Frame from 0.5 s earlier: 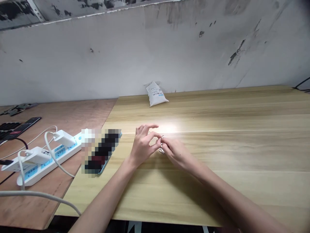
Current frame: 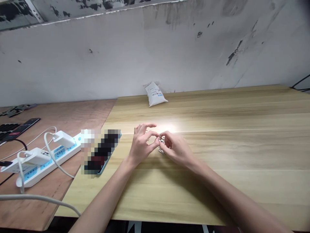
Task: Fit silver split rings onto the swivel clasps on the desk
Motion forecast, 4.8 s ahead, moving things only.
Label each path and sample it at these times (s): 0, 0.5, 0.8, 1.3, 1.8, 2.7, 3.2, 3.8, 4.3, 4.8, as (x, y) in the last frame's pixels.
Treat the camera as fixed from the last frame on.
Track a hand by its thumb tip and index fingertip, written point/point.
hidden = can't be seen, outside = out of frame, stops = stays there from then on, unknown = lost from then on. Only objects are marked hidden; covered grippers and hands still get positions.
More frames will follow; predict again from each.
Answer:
left hand: (158, 136)/(159, 137) (156, 135)/(157, 136) (157, 136)/(158, 137) (157, 137)/(158, 138) (157, 136)/(158, 137) (157, 138)/(158, 140) (148, 139)/(149, 140) (154, 141)/(155, 140) (157, 140)/(157, 141) (156, 136)/(157, 136)
right hand: (161, 142)/(160, 141) (159, 140)/(162, 148) (163, 140)/(170, 150) (169, 135)/(166, 136) (162, 140)/(159, 138) (163, 146)/(159, 149) (174, 132)/(169, 132) (171, 134)/(165, 134) (169, 136)/(164, 137) (164, 137)/(163, 136)

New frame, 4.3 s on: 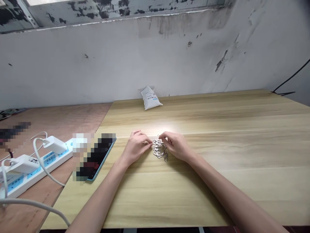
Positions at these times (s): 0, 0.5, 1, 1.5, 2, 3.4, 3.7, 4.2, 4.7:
left hand: (152, 143)/(152, 144) (151, 139)/(152, 139) (152, 139)/(152, 139) (155, 140)/(154, 141) (156, 141)/(156, 142) (156, 139)/(155, 135) (155, 139)/(155, 139) (151, 141)/(153, 141) (152, 142)/(156, 142)
right hand: (164, 138)/(159, 140) (158, 140)/(158, 139) (159, 138)/(158, 141) (156, 144)/(154, 141) (157, 141)/(154, 141) (157, 141)/(154, 143) (157, 141)/(154, 143) (159, 140)/(158, 144) (157, 142)/(158, 147)

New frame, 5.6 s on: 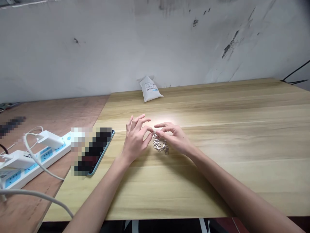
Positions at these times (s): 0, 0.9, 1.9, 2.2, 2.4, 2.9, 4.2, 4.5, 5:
small silver split ring: (153, 131) (144, 134) hidden hidden hidden hidden hidden hidden hidden
left hand: (152, 132)/(152, 132) (143, 134)/(143, 135) (146, 133)/(145, 134) (144, 130)/(144, 133) (146, 133)/(147, 134) (151, 133)/(152, 133) stops

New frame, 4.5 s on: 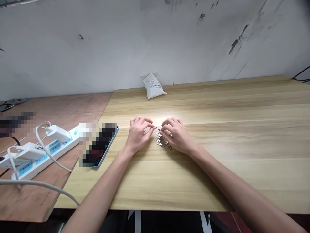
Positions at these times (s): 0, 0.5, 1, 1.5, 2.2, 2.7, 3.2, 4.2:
right hand: (161, 131)/(163, 134) (162, 131)/(163, 134) (161, 132)/(162, 135) (164, 132)/(164, 136) (164, 129)/(163, 132) (163, 127)/(162, 129) stops

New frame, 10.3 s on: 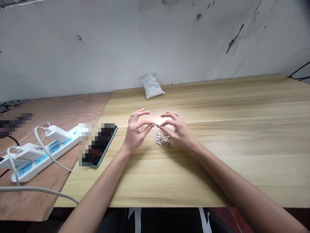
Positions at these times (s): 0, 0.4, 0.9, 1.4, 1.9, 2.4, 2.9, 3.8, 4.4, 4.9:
silver swivel clasp: hidden hidden hidden hidden (157, 135) (159, 130) (159, 129) (158, 130) (167, 123) (167, 123)
small silver split ring: (155, 124) (148, 124) hidden hidden hidden hidden hidden hidden hidden hidden
left hand: (153, 125)/(155, 125) (146, 124)/(148, 123) (150, 127)/(151, 127) (149, 127)/(149, 127) (151, 131)/(152, 131) (154, 129)/(156, 127) (154, 128)/(158, 127) (157, 129)/(156, 130) (152, 128)/(156, 127) (153, 126)/(154, 126)
right hand: (160, 128)/(160, 130) (167, 124)/(166, 126) (158, 134)/(159, 136) (159, 134)/(160, 138) (159, 132)/(161, 136) (162, 131)/(162, 133) (163, 131)/(163, 133) (158, 130)/(155, 130) (173, 113)/(173, 114) (178, 110)/(179, 111)

